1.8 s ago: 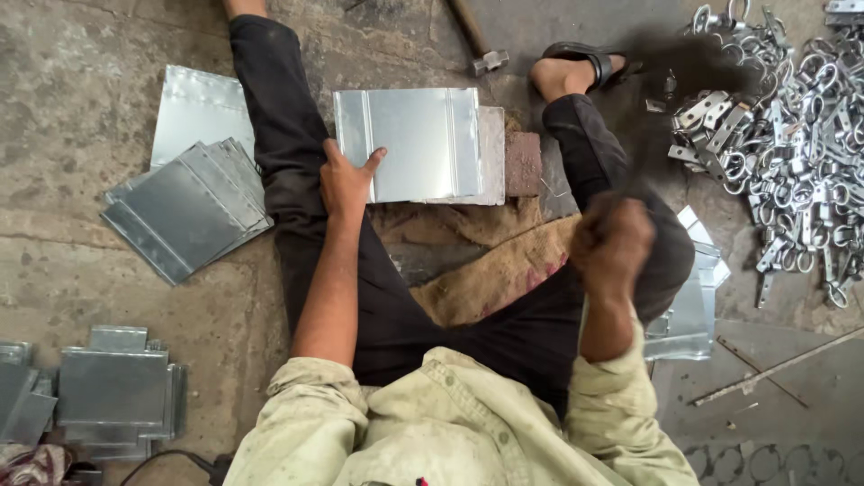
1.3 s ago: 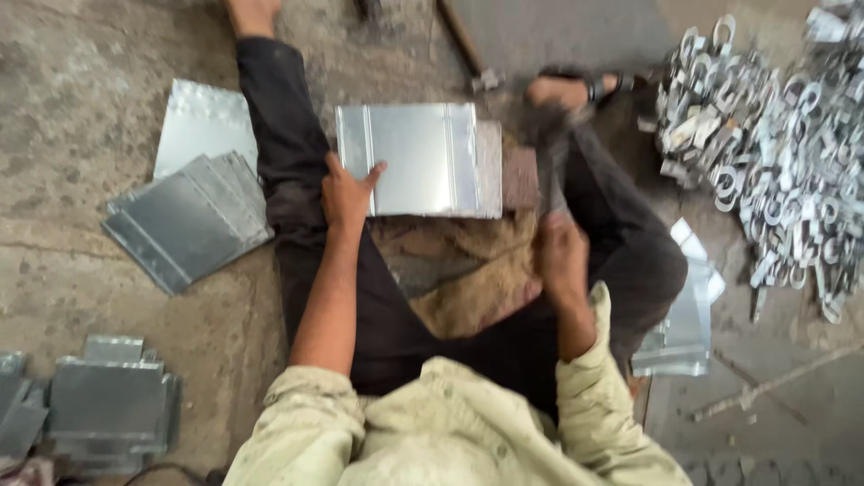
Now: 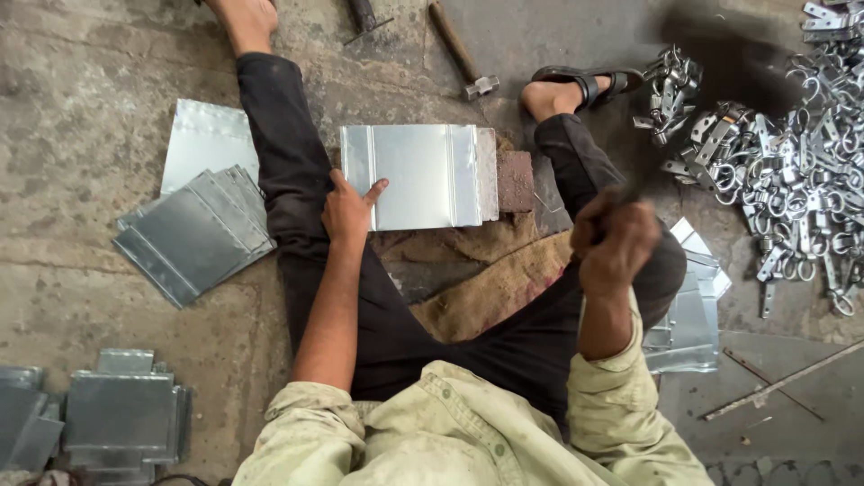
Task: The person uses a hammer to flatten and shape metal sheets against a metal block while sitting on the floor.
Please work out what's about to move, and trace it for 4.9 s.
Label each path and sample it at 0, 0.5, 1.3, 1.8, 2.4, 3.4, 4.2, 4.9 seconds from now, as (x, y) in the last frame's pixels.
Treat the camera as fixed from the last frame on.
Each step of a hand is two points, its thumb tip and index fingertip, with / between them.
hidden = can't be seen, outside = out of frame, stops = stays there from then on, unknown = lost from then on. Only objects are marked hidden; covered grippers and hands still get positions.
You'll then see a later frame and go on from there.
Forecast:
ball-peen hammer: (675, 135) (591, 145) (549, 157) (501, 147) (533, 154) (495, 155) (504, 166) (498, 193)
shiny creased metal sheet: (410, 177) (410, 186) (409, 177) (407, 171) (403, 147) (409, 156) (400, 150) (401, 139)
left hand: (388, 185)/(340, 180) (386, 193)/(337, 185) (386, 185)/(335, 177) (382, 176)/(334, 174) (376, 155)/(329, 160) (381, 159)/(335, 160) (374, 151)/(331, 156) (375, 143)/(330, 148)
right hand: (625, 216)/(594, 214) (585, 199)/(567, 220) (535, 184)/(522, 196) (518, 177)/(517, 191) (520, 197)/(518, 206) (504, 187)/(505, 198) (510, 201)/(509, 215) (507, 221)/(505, 238)

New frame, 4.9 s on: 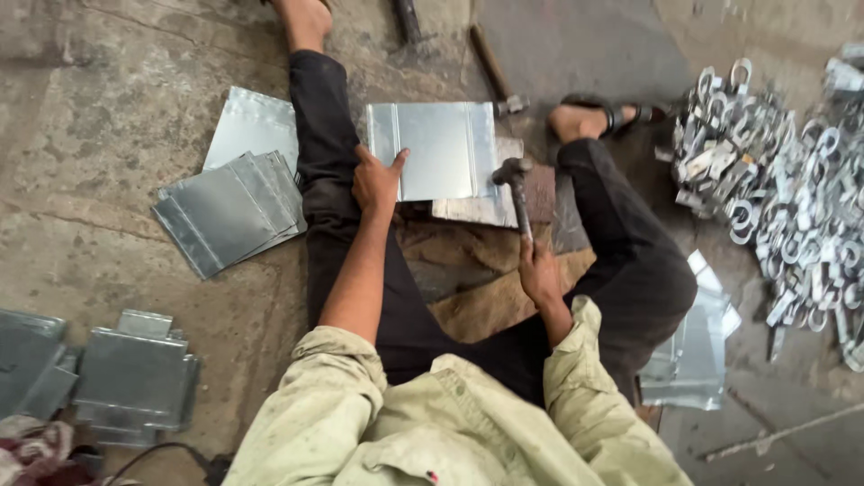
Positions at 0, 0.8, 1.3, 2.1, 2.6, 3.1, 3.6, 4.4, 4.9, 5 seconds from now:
ball-peen hammer: (520, 208) (544, 220) (556, 249) (518, 209) (493, 219) (478, 210) (492, 208) (489, 247) (552, 234) (517, 231)
shiny creased metal sheet: (431, 151) (459, 124) (466, 194) (432, 178) (436, 176) (442, 177) (437, 173) (428, 170) (428, 168) (425, 164)
left hand: (406, 153)/(364, 155) (428, 161)/(408, 149) (404, 199)/(410, 188) (391, 181)/(368, 172) (407, 184)/(369, 168) (410, 183)/(371, 165) (407, 183)/(370, 168) (400, 175)/(363, 159) (398, 171)/(369, 155) (396, 168)/(368, 152)
right hand: (527, 235)/(524, 253) (545, 237)/(527, 257) (569, 248)/(541, 266) (517, 240)/(506, 255) (494, 247)/(489, 252) (485, 239)/(489, 233) (491, 226)/(488, 239) (484, 267)/(486, 265) (539, 261)/(526, 272) (523, 256)/(520, 269)

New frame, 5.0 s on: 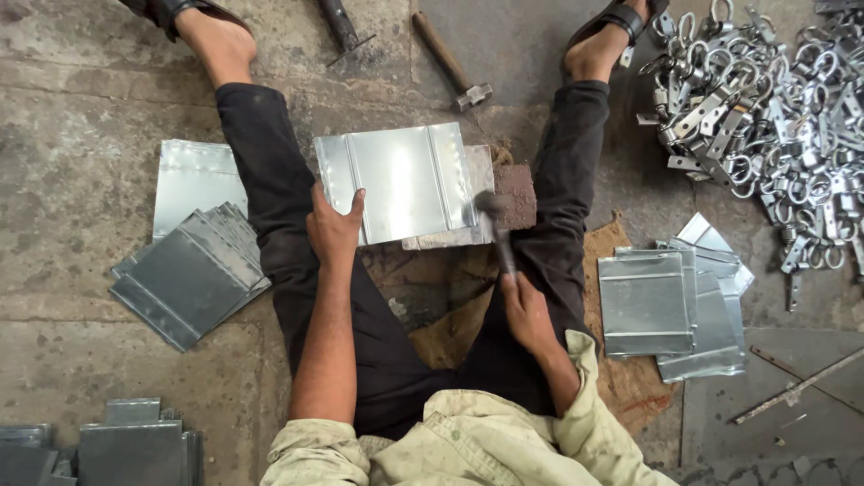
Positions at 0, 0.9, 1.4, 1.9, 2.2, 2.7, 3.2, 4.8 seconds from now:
ball-peen hammer: (504, 247) (499, 214) (521, 245) (811, 375) (542, 255) (805, 376) (701, 236) (537, 247)
shiny creased metal sheet: (394, 184) (392, 179) (402, 178) (405, 172) (403, 176) (406, 177) (402, 176) (414, 193)
left hand: (363, 194)/(329, 180) (363, 191)/(324, 178) (369, 188)/(335, 184) (373, 185)/(330, 177) (372, 187)/(330, 180) (372, 190)/(329, 183) (369, 188)/(324, 181) (385, 201)/(334, 194)
right hand: (513, 275)/(512, 287) (509, 248)/(508, 261) (517, 264)/(512, 282) (766, 384)/(725, 349) (549, 296)/(534, 293) (684, 353)/(647, 310) (629, 307)/(606, 307) (526, 296)/(513, 293)

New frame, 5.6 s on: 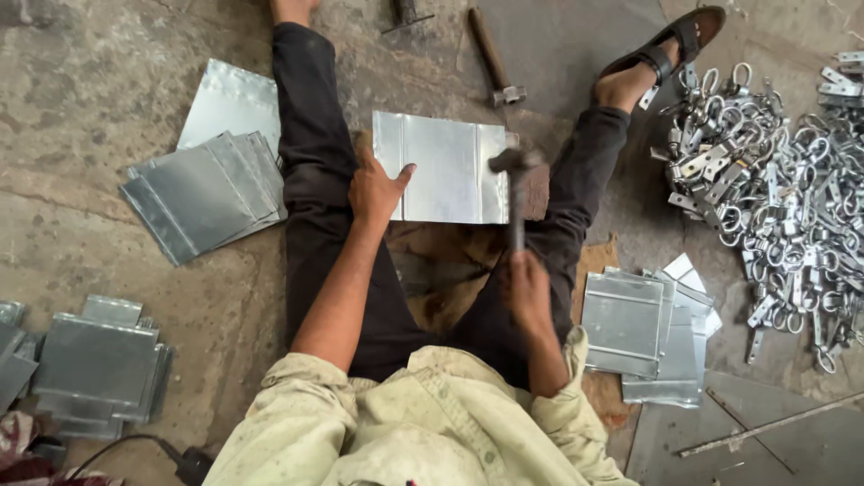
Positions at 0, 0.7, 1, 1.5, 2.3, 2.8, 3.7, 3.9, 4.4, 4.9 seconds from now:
ball-peen hammer: (517, 209) (566, 190) (709, 275) (746, 218) (618, 212) (768, 231) (498, 178) (586, 146) (502, 168) (555, 164)
right hand: (524, 250)/(512, 262) (560, 243)/(547, 259) (618, 279)/(582, 243) (650, 262)/(613, 242) (572, 236)/(557, 226) (663, 242)/(640, 219) (520, 210)/(510, 216) (585, 207)/(558, 218) (515, 198)/(508, 210) (536, 190)/(525, 189)

